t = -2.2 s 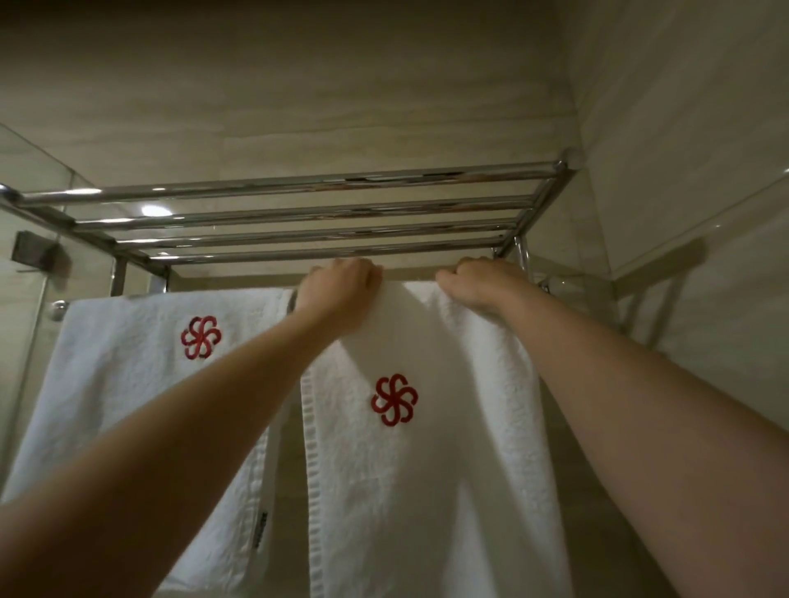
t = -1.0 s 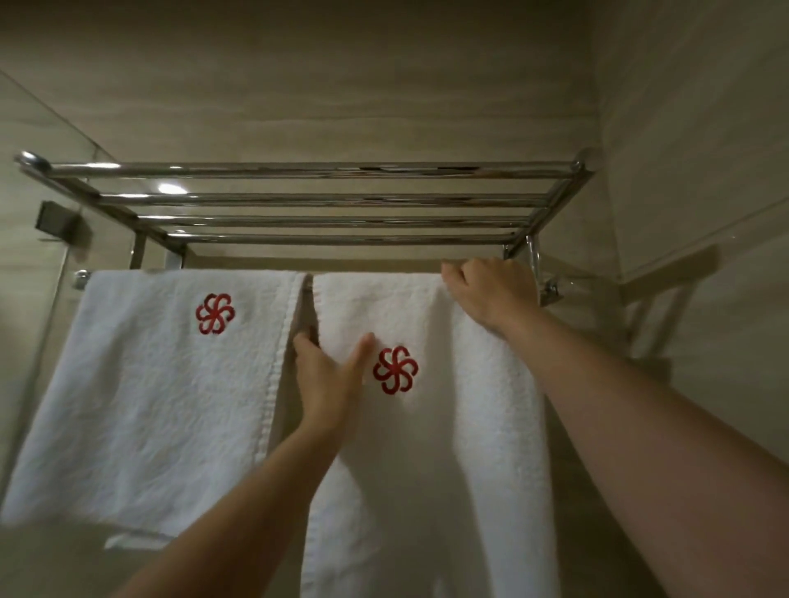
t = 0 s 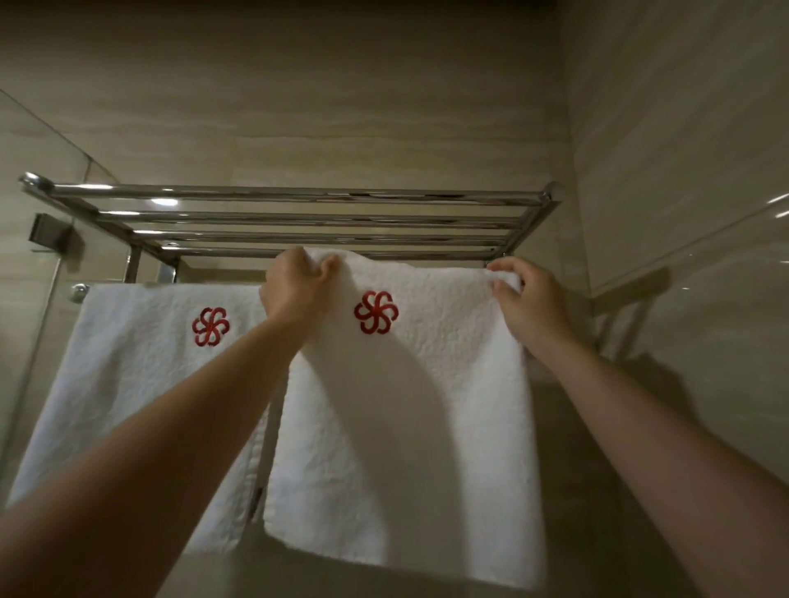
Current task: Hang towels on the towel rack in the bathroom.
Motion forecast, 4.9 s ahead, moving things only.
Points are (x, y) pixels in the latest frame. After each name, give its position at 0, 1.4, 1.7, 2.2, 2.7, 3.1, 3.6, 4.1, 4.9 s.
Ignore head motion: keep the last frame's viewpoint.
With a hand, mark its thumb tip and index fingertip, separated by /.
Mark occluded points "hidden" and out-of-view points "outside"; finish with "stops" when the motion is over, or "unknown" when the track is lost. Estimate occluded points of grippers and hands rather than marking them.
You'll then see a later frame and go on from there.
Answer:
white towel with red flower logo: (407, 413) (370, 410) (370, 410) (370, 410) hidden hidden hidden hidden hidden
left hand: (332, 249)/(317, 268) (344, 405)/(349, 385) (275, 570)/(309, 538) unknown
right hand: (497, 274)/(486, 263) (501, 364)/(498, 376) (483, 561)/(482, 554) unknown

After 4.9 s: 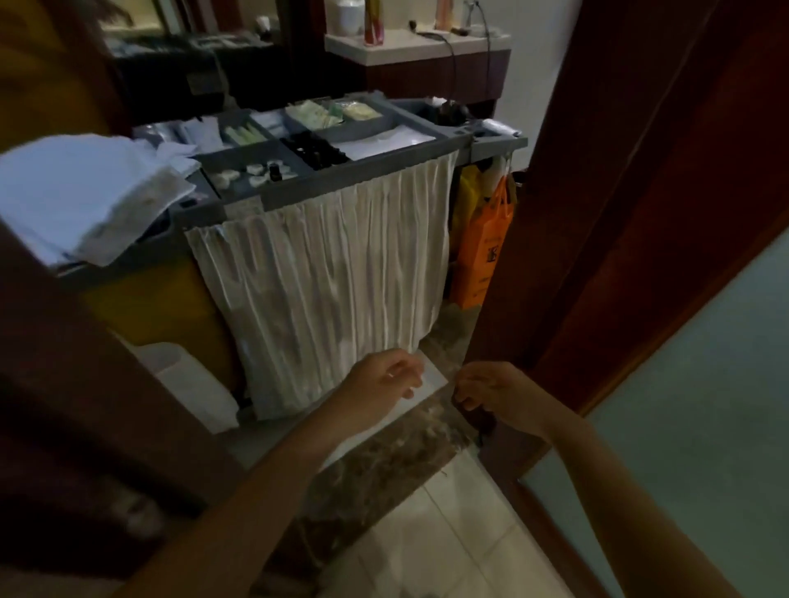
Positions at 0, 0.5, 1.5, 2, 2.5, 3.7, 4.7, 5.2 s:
white waffle-textured folded towel: (86, 191) (86, 191) (86, 191) (86, 191) (97, 211) (71, 191) outside outside
left hand: (418, 365)/(427, 372) (340, 270)/(356, 273) (144, 147)/(152, 147) (77, 183)/(42, 194) (30, 177)/outside outside outside outside
right hand: (458, 383)/(450, 386) (396, 270)/(386, 273) (197, 125)/(192, 131) (102, 140)/(85, 143) (30, 152)/(18, 144) (17, 120)/(3, 123) outside outside

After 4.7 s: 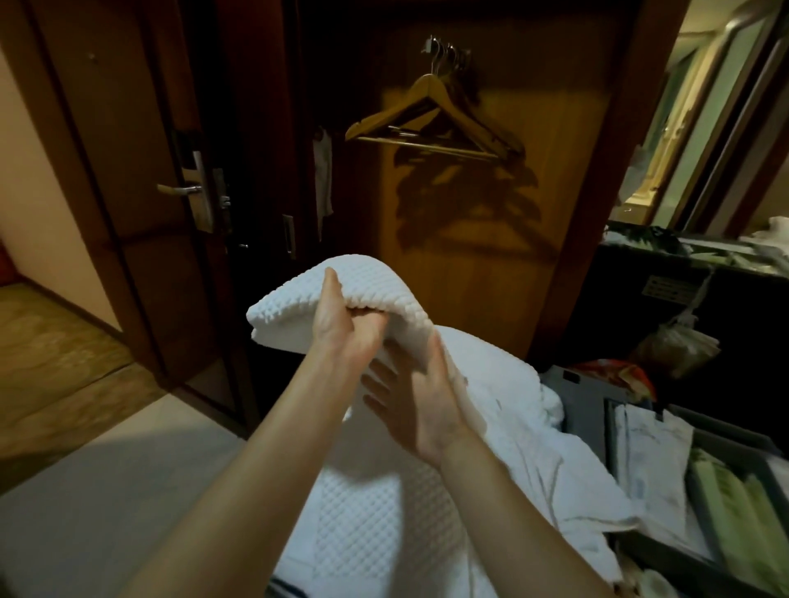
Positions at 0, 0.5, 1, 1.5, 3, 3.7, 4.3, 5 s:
white waffle-textured folded towel: (364, 302) (362, 328) (379, 561) hidden hidden hidden hidden hidden
left hand: (338, 266)/(374, 280) (306, 316)/(334, 309) outside/(267, 534) unknown
right hand: (429, 329)/(379, 337) (430, 317)/(396, 321) (446, 460)/(408, 454) unknown

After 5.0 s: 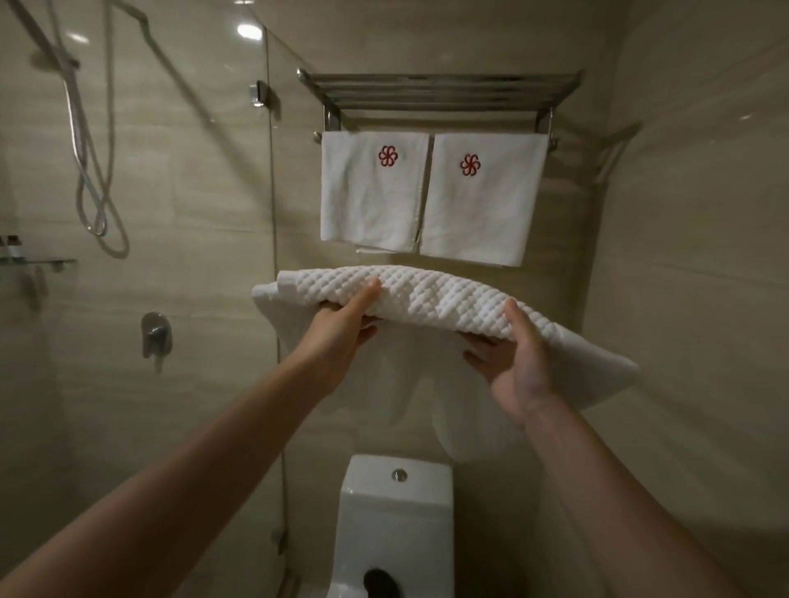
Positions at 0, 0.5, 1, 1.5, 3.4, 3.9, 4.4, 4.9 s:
white waffle-textured folded towel: (438, 318) (418, 179) (428, 71) (441, 2) (457, 55) (455, 52) (450, 56) (457, 66)
left hand: (378, 280)/(374, 281) (357, 164)/(355, 165) (397, 95)/(399, 98) (418, 61)/(420, 37) (425, 87)/(418, 84) (430, 37)/(427, 77) (435, 46)/(421, 64) (415, 58)/(409, 69)
right hand: (497, 305)/(474, 299) (439, 157)/(448, 140) (443, 51)/(452, 26) outside (469, 70)/(473, 56) (456, 71)/(455, 58) (455, 54)/(453, 54) (453, 108)/(453, 108)

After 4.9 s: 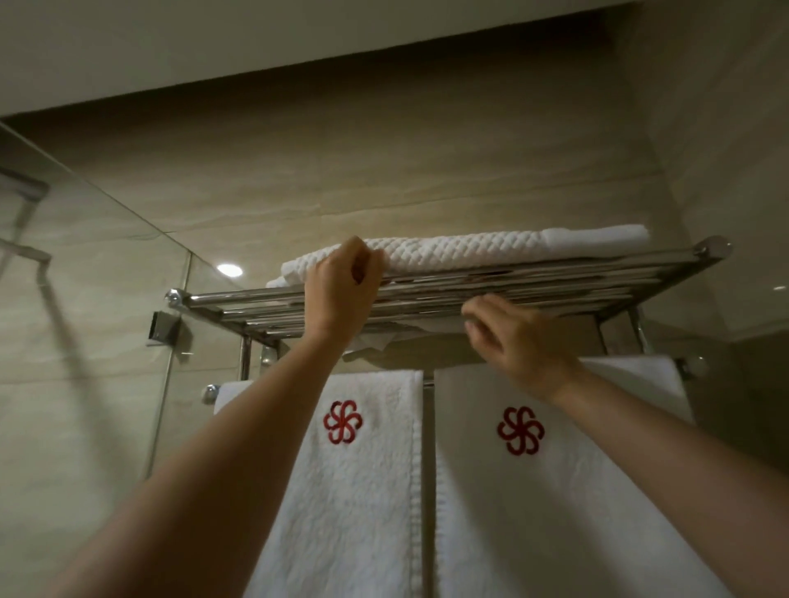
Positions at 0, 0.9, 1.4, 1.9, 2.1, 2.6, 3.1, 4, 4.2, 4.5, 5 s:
white waffle-textured folded towel: (456, 255) (467, 253) (466, 255) (462, 254) (458, 257) (438, 265) (436, 266) (443, 263) stops
left hand: (376, 250)/(369, 268) (385, 261)/(377, 268) (383, 261)/(375, 270) (387, 264)/(375, 267) (393, 270)/(379, 263) (322, 245)/(289, 274) (307, 249)/(297, 276) (359, 334)/(334, 321) (397, 399)/(388, 397) outside unknown
right hand: (463, 323)/(462, 323) (443, 311)/(463, 287) (392, 341)/(401, 343) (479, 323)/(492, 300) (446, 338)/(451, 349) (475, 258)/(488, 244) (499, 246)/(514, 267) (526, 317)/(524, 260) (549, 379)/(534, 331) outside unknown

